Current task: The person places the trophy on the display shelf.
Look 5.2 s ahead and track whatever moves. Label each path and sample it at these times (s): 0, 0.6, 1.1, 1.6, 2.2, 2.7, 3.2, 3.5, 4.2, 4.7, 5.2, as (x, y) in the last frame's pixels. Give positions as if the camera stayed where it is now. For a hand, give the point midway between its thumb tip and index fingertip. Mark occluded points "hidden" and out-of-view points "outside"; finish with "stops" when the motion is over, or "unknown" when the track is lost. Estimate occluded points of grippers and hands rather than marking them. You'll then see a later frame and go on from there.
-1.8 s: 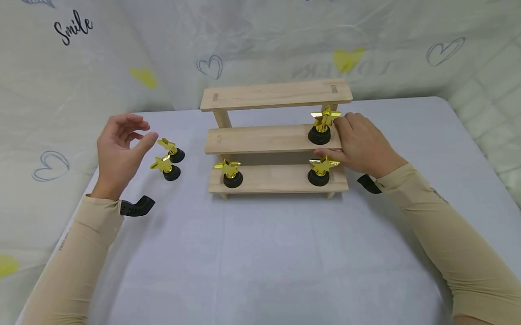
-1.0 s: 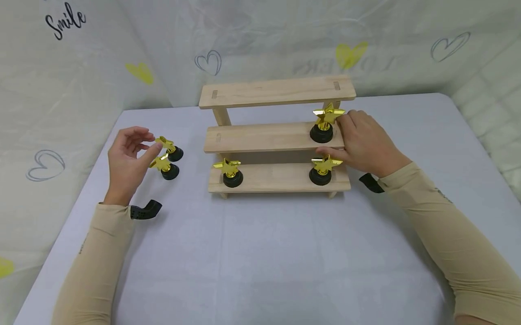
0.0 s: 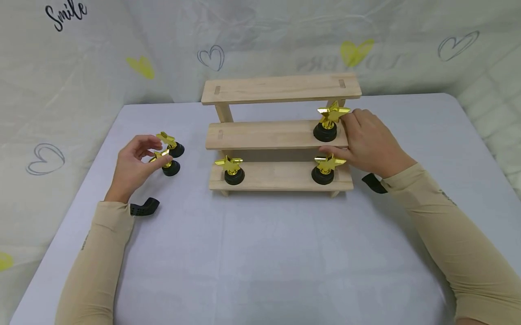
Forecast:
gold star trophy with black base: (168, 164) (167, 163) (167, 163) (166, 163) (166, 163) (164, 160) (162, 157) (161, 156) (161, 154) (170, 155) (173, 154)
left hand: (171, 149) (172, 159) (174, 165) (173, 165) (173, 164) (171, 163) (170, 161) (169, 159) (170, 156) (178, 158) (181, 158)

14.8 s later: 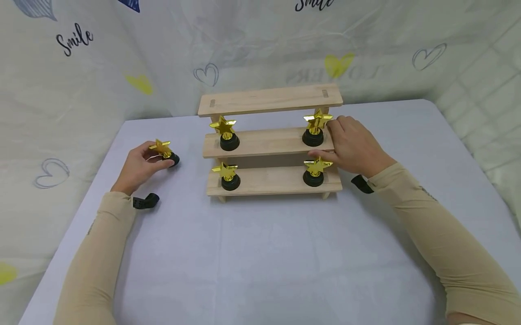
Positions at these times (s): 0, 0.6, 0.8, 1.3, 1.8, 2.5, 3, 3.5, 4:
gold star trophy with black base: (167, 153) (158, 138) (159, 133) (162, 114) (164, 92) (208, 75) (231, 71) (258, 77) (265, 83)
left hand: (175, 156) (168, 143) (168, 135) (172, 118) (176, 96) (218, 79) (242, 77) (267, 82) (274, 89)

